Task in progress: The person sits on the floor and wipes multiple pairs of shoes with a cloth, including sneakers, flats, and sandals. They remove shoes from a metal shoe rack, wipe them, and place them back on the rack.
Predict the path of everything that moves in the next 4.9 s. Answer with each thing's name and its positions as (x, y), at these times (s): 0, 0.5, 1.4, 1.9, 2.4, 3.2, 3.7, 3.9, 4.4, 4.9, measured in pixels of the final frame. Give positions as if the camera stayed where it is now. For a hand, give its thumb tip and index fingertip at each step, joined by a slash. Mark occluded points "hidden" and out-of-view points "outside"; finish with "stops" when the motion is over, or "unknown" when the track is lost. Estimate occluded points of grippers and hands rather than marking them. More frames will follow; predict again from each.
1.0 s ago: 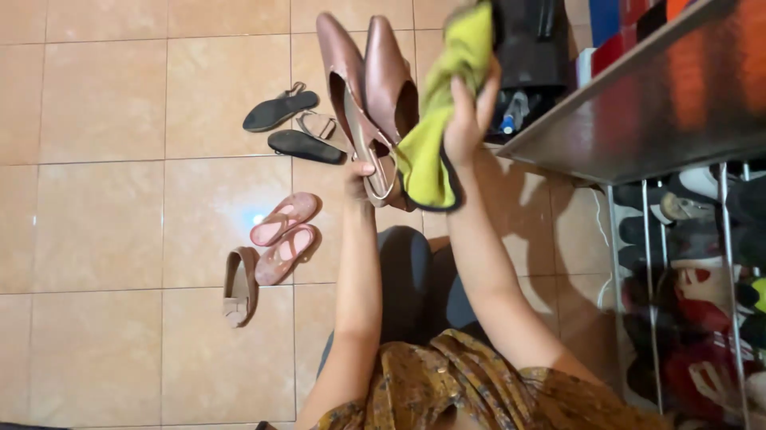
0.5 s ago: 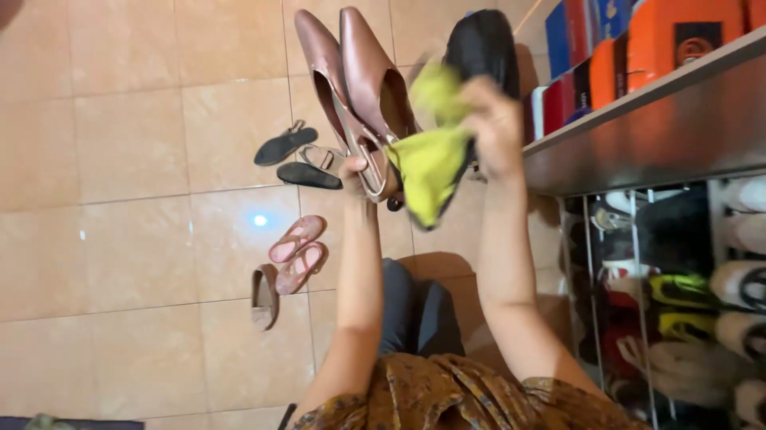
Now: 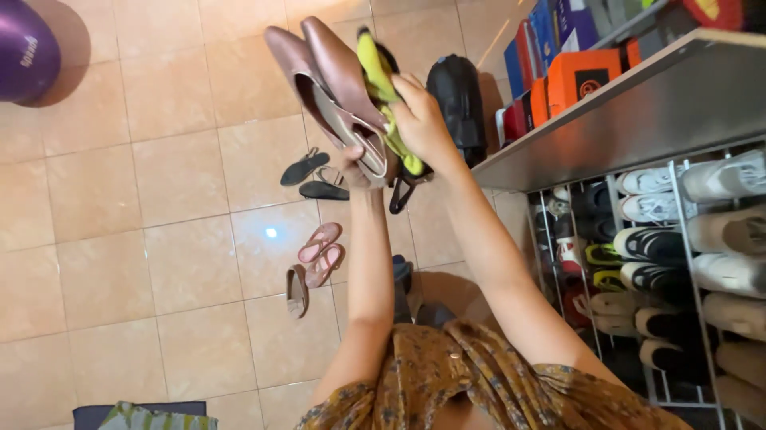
pink pointed slingback shoe: (326, 107) (301, 59) (314, 50) (369, 86) (349, 55) (332, 72) (293, 54) (280, 50) (340, 25) (548, 68)
pink pointed slingback shoe: (347, 81) (367, 40) (392, 32) (395, 50) (398, 66) (385, 79) (366, 50) (367, 51) (445, 32) (604, 102)
yellow-green cloth: (389, 107) (421, 101) (449, 34) (339, 44) (402, 57) (460, 69) (406, 162) (407, 181) (466, 171) (571, 236)
left hand: (360, 147)/(362, 116) (334, 97)/(343, 66) (351, 77)/(356, 67) (394, 95)/(392, 85) (383, 108)/(379, 96) (347, 117)/(351, 106) (324, 86)/(326, 63) (325, 89)/(326, 55) (387, 94)/(394, 73) (535, 166)/(533, 152)
right hand: (394, 99)/(383, 76) (431, 110)/(425, 83) (456, 11)/(451, 5) (367, 63)/(363, 41) unknown

